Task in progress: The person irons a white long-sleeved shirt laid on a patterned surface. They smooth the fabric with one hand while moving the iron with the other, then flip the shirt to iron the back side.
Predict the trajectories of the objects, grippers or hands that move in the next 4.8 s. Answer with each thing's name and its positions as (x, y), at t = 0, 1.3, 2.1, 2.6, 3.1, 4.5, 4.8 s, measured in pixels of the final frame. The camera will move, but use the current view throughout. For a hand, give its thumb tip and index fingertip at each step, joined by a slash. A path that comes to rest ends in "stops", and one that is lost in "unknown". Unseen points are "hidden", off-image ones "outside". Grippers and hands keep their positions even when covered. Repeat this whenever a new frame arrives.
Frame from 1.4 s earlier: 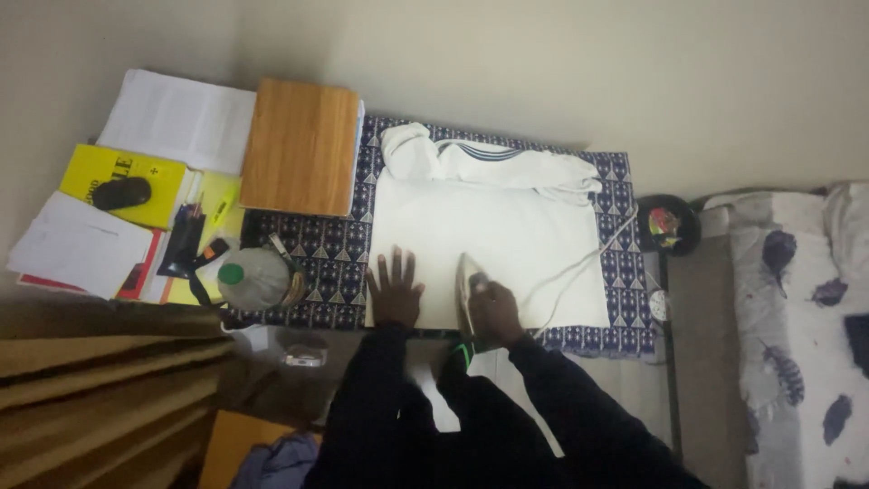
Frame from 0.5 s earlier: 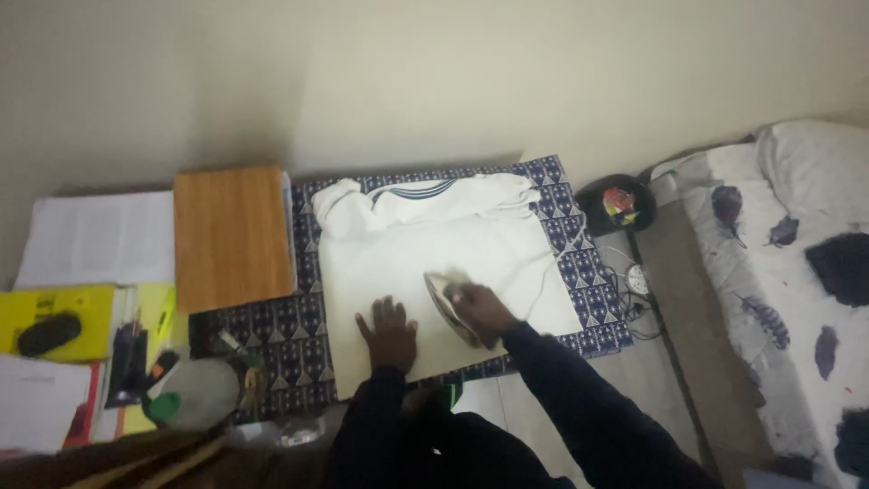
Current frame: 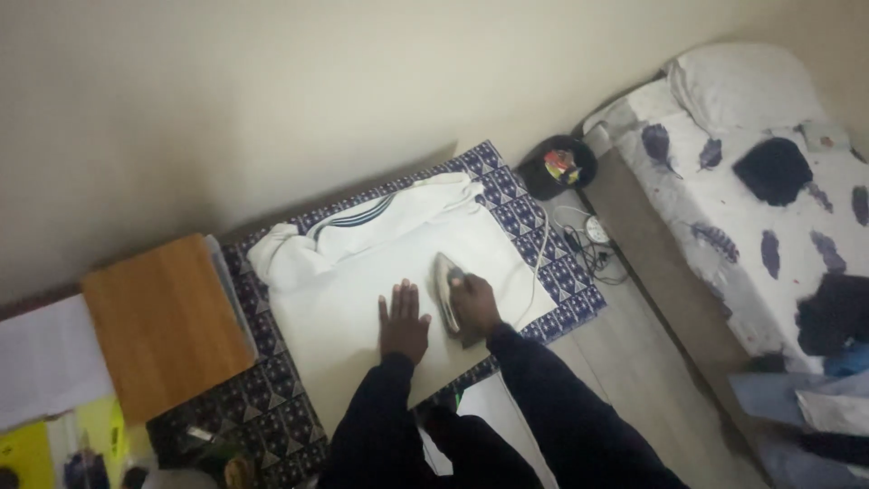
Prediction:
corded clothes iron: (455, 295) (484, 275) (504, 264) (509, 259) (514, 259) (532, 305) (535, 319)
left hand: (428, 317)/(413, 287) (447, 218)/(456, 195) (485, 204)/(487, 199) (465, 191)/(460, 194) (477, 182)/(474, 187) (502, 341)/(505, 306) (492, 356)/(511, 332)
right hand: (454, 281)/(458, 294) (488, 264)/(490, 274) (509, 254)/(510, 265) (512, 249)/(514, 263) (515, 250)/(518, 261) (542, 295)/(538, 304) (544, 309)/(548, 314)

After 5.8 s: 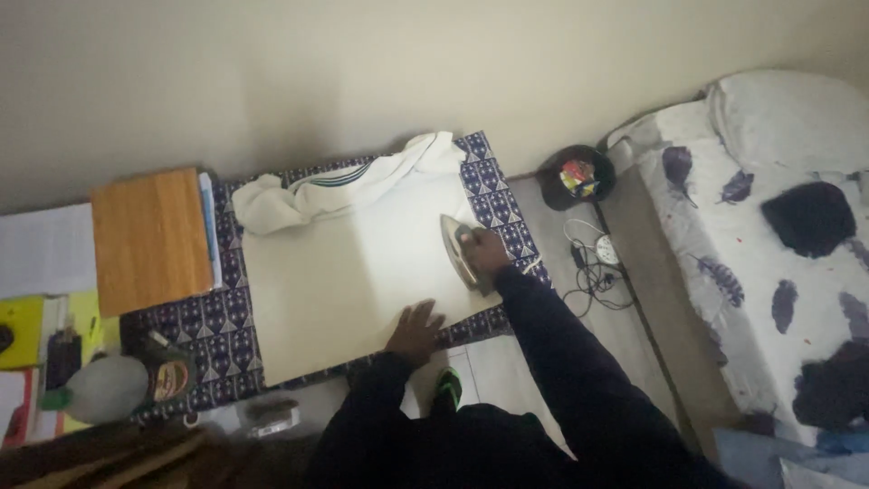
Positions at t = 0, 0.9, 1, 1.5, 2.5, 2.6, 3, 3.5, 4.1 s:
corded clothes iron: (467, 250) (502, 283) (488, 297) (461, 284) (428, 293) (409, 315) (412, 330) (345, 344) (340, 329)
left hand: (435, 338)/(440, 316) (376, 349)/(360, 323) (347, 353)/(324, 332) (304, 367)/(281, 351) (284, 378)/(266, 363) (278, 379)/(264, 367) (272, 378)/(269, 372) (270, 375)/(270, 373) (266, 364)/(264, 363)
right hand: (463, 235)/(469, 241) (502, 267)/(502, 265) (486, 285)/(489, 280) (459, 270)/(464, 273) (420, 284)/(421, 279) (402, 317)/(400, 310) (406, 336)/(410, 325) (336, 353)/(344, 348) (335, 324)/(342, 324)

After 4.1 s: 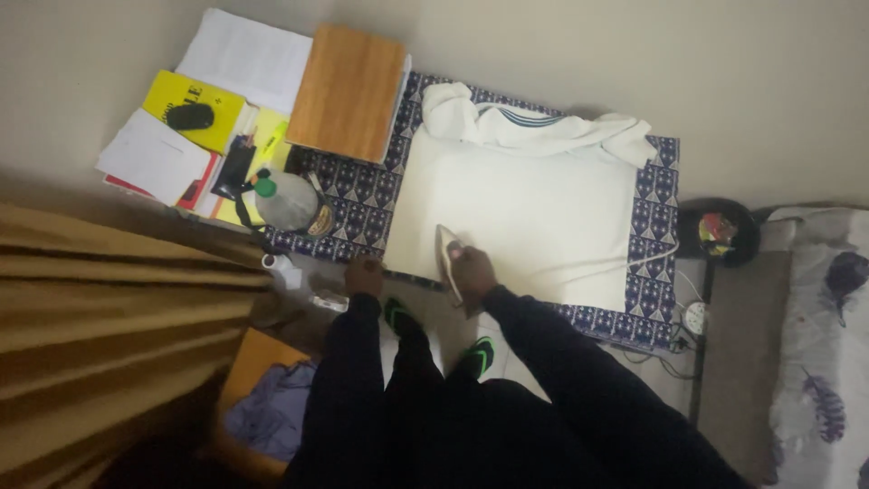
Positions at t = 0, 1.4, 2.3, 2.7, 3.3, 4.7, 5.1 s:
corded clothes iron: (455, 266) (413, 192) (464, 151) (477, 162) (533, 182) (635, 234) (680, 232)
left hand: (379, 259)/(377, 257) (382, 250)/(381, 253) (443, 202)/(426, 170) (444, 204)/(428, 172) (485, 210)/(477, 175) (521, 231)/(517, 193) (454, 211)/(437, 174)
right hand: (454, 259)/(458, 263) (411, 200)/(414, 192) (461, 145)/(458, 143) (476, 152)/(475, 158) (533, 181)/(530, 177) (645, 220)/(648, 234) (700, 229)/(689, 241)

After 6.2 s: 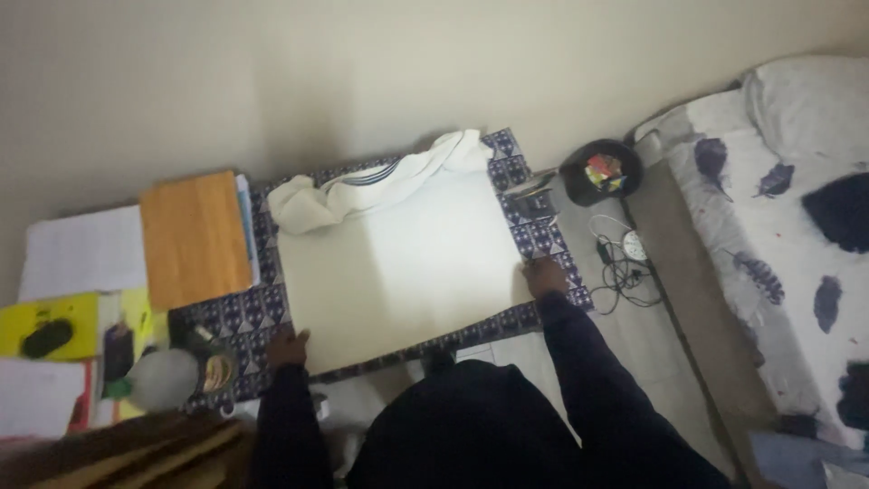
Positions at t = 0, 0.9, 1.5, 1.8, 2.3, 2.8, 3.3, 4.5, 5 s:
corded clothes iron: (531, 196) (531, 196) (531, 196) (531, 196) (531, 196) (531, 196) (531, 196) (462, 247) (336, 334)
white shirt with striped collar: (401, 249) (396, 287) (402, 331) (405, 331) (408, 292) (406, 276) (391, 245) (375, 245) (375, 245)
left hand: (313, 327)/(292, 334) (271, 358)/(268, 365) (283, 410)/(283, 410) (306, 421)/(295, 419) (326, 354)/(334, 355) (330, 265)/(335, 261) (289, 223)/(296, 216) (284, 317)/(286, 313) (289, 261)/(292, 261)
right hand: (519, 266)/(534, 262) (547, 328)/(534, 306) (549, 361)/(556, 358) (544, 368)/(558, 364) (501, 320)/(509, 318) (451, 226)/(449, 238) (454, 178)/(447, 175) (462, 230)/(459, 229) (338, 321)/(341, 334)

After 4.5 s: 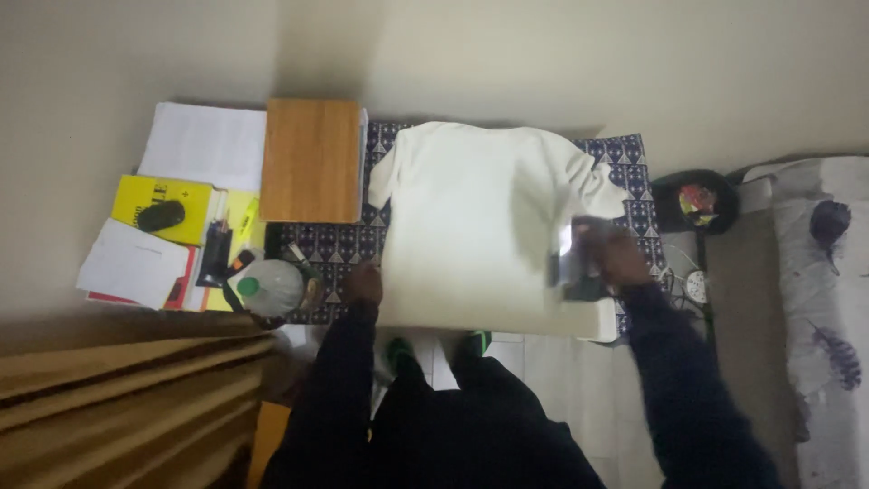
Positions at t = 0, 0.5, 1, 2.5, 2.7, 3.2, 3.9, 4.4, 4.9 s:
corded clothes iron: (581, 258) (432, 301) (409, 270) (392, 258) (398, 254) (402, 286) (455, 279) (465, 206) (475, 293)
left hand: (374, 265)/(376, 261) (392, 213)/(394, 213) (388, 200)/(387, 194) (368, 235)/(375, 231) (370, 237)/(375, 235) (375, 252)/(384, 249) (423, 274)/(419, 249) (433, 270)/(420, 241) (431, 271)/(418, 241)
right hand: (586, 240)/(580, 237) (436, 289)/(434, 302) (411, 264)/(411, 276) (389, 249)/(394, 258) (393, 254)/(394, 251) (402, 279)/(406, 288) (453, 279)/(456, 286) (464, 195)/(467, 208) (477, 306)/(474, 294)

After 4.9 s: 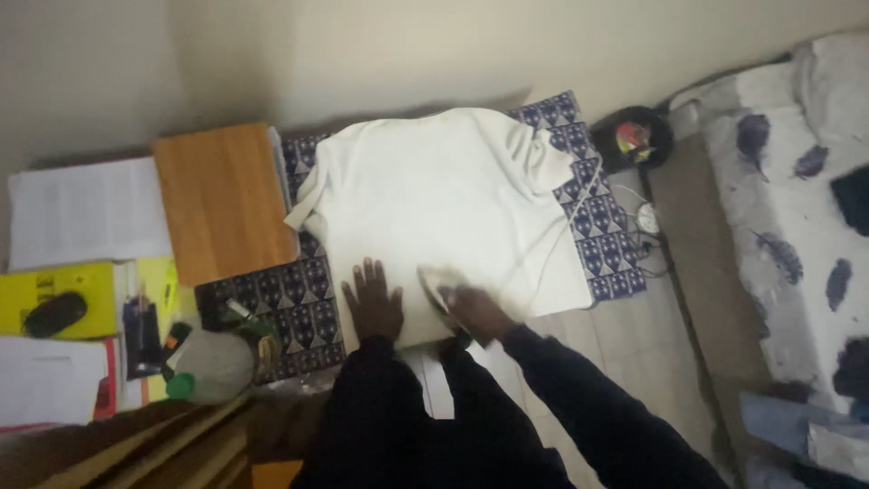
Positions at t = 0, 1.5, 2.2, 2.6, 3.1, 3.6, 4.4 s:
corded clothes iron: (449, 299) (590, 284) (585, 235) (587, 272) (560, 207) (578, 243) (562, 298)
left hand: (399, 289)/(376, 261) (559, 201)/(570, 199) (591, 176)/(589, 173) (537, 236)/(549, 214) (523, 209)/(522, 175) (530, 226)/(522, 186) (420, 313)/(391, 295)
right hand: (455, 311)/(448, 299) (599, 283)/(590, 292) (590, 231)/(584, 241) (593, 261)/(585, 266) (570, 192)/(560, 212) (587, 231)/(578, 238) (568, 293)/(560, 299)

